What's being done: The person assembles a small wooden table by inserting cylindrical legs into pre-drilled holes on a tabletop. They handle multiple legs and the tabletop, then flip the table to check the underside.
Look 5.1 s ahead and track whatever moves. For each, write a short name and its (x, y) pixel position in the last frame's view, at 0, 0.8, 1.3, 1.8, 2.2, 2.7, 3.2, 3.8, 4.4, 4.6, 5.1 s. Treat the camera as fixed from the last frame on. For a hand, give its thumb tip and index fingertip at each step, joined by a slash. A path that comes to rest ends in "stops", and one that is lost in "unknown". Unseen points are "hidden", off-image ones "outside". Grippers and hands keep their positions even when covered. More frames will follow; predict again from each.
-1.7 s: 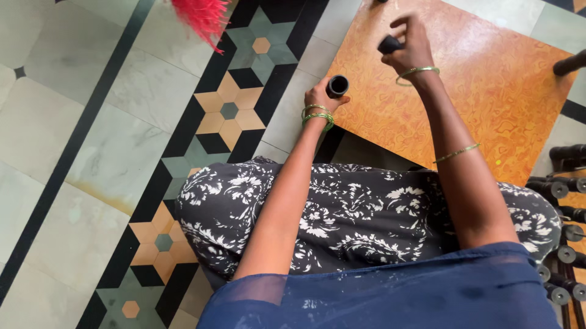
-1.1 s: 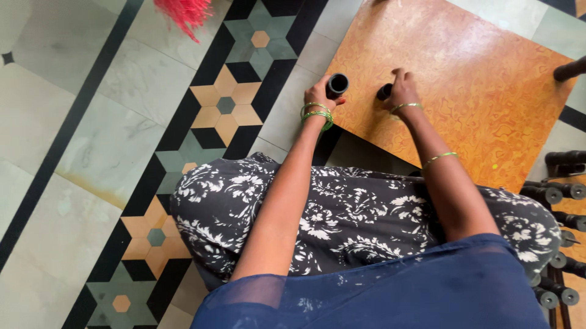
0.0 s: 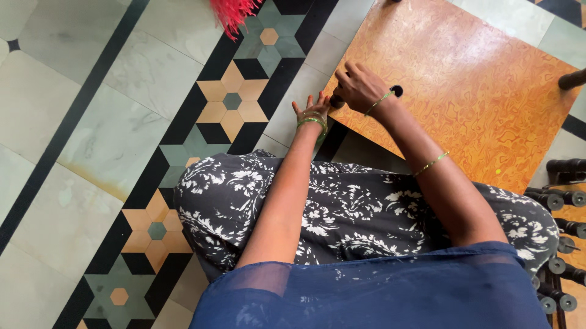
hollow black table leg: (339, 93) (340, 89) (340, 89) (339, 89) (336, 90) (340, 88) (340, 91) (340, 90) (347, 56) (359, 39) (491, 75)
left hand: (326, 107)/(330, 94) (330, 130)/(329, 91) (328, 130)/(330, 92) (328, 129)/(330, 92) (328, 129)/(328, 91) (329, 129)/(330, 92) (329, 130)/(329, 94) (329, 132)/(330, 94) (350, 91)/(334, 66) (366, 43)/(364, 26) (482, 99)/(488, 60)
right hand: (333, 89)/(337, 74) (353, 98)/(338, 70) (342, 91)/(348, 63) (351, 96)/(333, 80) (338, 95)/(338, 67) (349, 94)/(337, 85) (340, 85)/(346, 65) (342, 96)/(339, 77) (364, 58)/(359, 42) (383, 64)/(392, 35) (493, 83)/(519, 54)

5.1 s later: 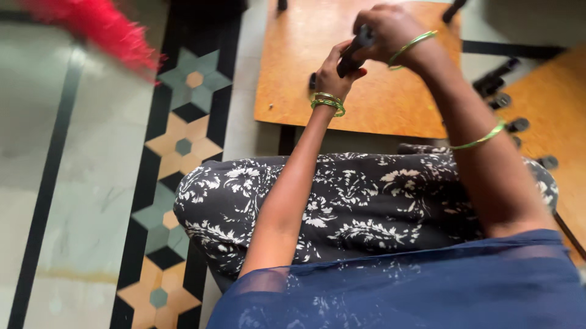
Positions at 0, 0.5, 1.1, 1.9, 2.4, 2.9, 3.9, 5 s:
short black leg cap: (313, 81) (313, 81) (313, 81) (313, 81) (321, 86) (512, 45) hidden hidden
hollow black table leg: (354, 52) (568, 41) (556, 50) stops
left hand: (365, 71)/(349, 42) (413, 91)/(407, 71) (393, 126)/(398, 87) (386, 129)/(395, 97) (370, 134)/(384, 106) (384, 133)/(396, 96) (392, 132)/(398, 93) (390, 132)/(391, 113)
right hand: (356, 58)/(359, 29) (548, 52)/(560, 32) (497, 88)/(506, 75) (421, 86)/(425, 71) (335, 98)/(324, 89) (504, 49)/(518, 30) (475, 81)/(473, 81) (462, 82)/(481, 70)

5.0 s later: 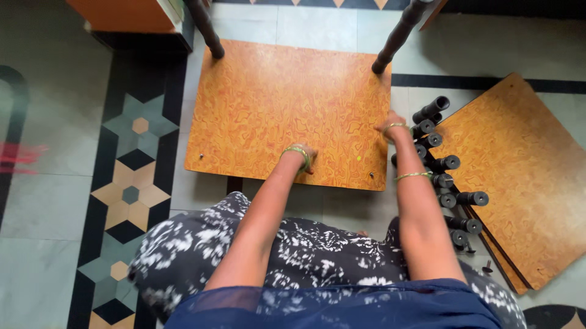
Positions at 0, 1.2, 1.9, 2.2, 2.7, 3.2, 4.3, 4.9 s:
black table leg with screw: (412, 14) (403, 45) (393, 51) (389, 50) (390, 49) (388, 42) (383, 36) (436, 25)
hollow black table leg: (389, 50) (379, 66) (374, 69) (371, 71) (370, 71) (369, 72) (365, 72) (363, 73)
left hand: (311, 176)/(313, 156) (375, 84)/(371, 56) (380, 84)/(377, 67) (376, 87)/(376, 62) (375, 89)/(374, 67) stops
right hand: (371, 125)/(389, 113) (387, 38)/(416, 18) (372, 30)/(399, 26) (369, 37)/(391, 30) (378, 41)/(403, 25) (381, 37)/(393, 12) (386, 35)/(394, 19) (451, 30)/(472, 13)

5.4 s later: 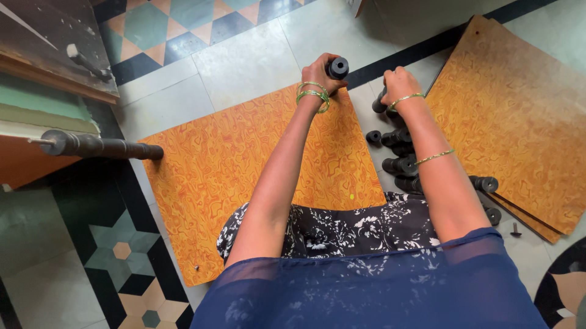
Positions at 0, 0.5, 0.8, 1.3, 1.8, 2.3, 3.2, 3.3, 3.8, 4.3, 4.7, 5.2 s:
black table leg with screw: (384, 99) (377, 108) (380, 112) stops
short black leg cap: (338, 68) (336, 68) (338, 64) (338, 64) (333, 71) (334, 70) (334, 69) (334, 72) (338, 66) (376, 75) (368, 107) (379, 125)
hollow black table leg: (333, 72) (331, 73) (331, 70) (330, 70) (328, 75) (329, 74) (331, 75) (330, 75) (330, 72) (336, 86) stops
left hand: (347, 84)/(337, 61) (345, 85)/(336, 61) (341, 74)/(338, 58) (349, 79)/(338, 60) (345, 83)/(335, 64) (345, 82)/(336, 66) (346, 78)/(337, 60) (347, 82)/(337, 65) (349, 80)/(337, 62) (325, 107)/(315, 88) (312, 121)/(315, 97) (310, 124)/(313, 97)
right hand: (385, 97)/(387, 82) (378, 97)/(382, 81) (330, 72)/(348, 59) (336, 78)/(339, 52) (343, 80)/(328, 64) (343, 79)/(333, 65) (332, 80)/(330, 56) (336, 65)/(339, 59) (345, 73)/(339, 57) (373, 85)/(374, 68) (363, 116)/(370, 93) (377, 130)/(371, 121)

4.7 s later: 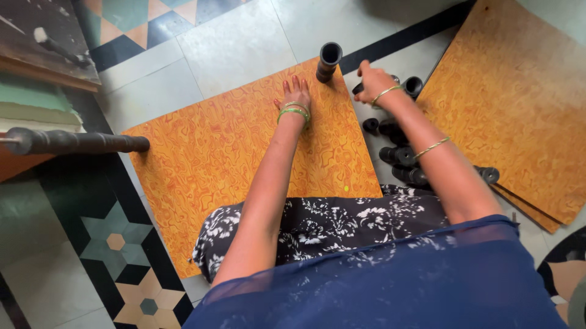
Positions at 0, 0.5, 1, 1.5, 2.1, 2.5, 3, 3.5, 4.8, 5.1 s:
short black leg cap: (360, 89) (372, 107) hidden hidden hidden hidden (370, 110) stops
hollow black table leg: (328, 62) (328, 62) (328, 62) (328, 62) (328, 62) (328, 62) (323, 63) (319, 69) stops
left hand: (301, 105)/(303, 78) (300, 108)/(301, 79) (301, 107)/(304, 82) (303, 126)/(299, 87) (204, 142)/(194, 138) (236, 126)/(223, 109) (295, 120)/(289, 88) (297, 145)/(287, 92) stops
right hand: (355, 98)/(362, 73) (369, 112)/(363, 102) (374, 111)/(372, 106) (330, 95)/(334, 81) (239, 138)/(241, 119) (289, 76)/(296, 53) (314, 69)/(332, 47) (326, 74)/(311, 49) (320, 73)/(307, 50) (319, 71)/(309, 58)

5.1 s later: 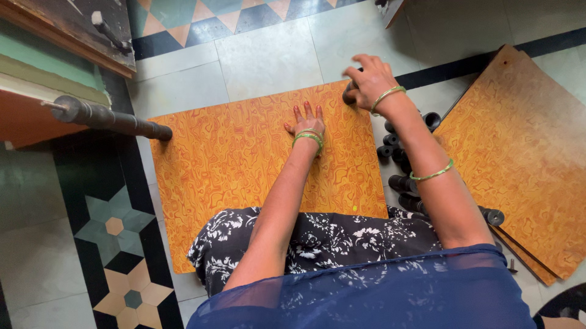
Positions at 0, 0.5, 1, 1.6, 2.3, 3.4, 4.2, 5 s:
hollow black table leg: (353, 90) (354, 93) (355, 90) (392, 60) (450, 67) hidden (436, 190) (436, 190)
right hand: (357, 93)/(351, 80) (358, 95)/(353, 80) (355, 92)/(355, 72) (393, 72)/(401, 52) (442, 64)/(467, 42) (406, 67)/(418, 53) (311, 142)/(312, 117) (182, 151)/(185, 125)

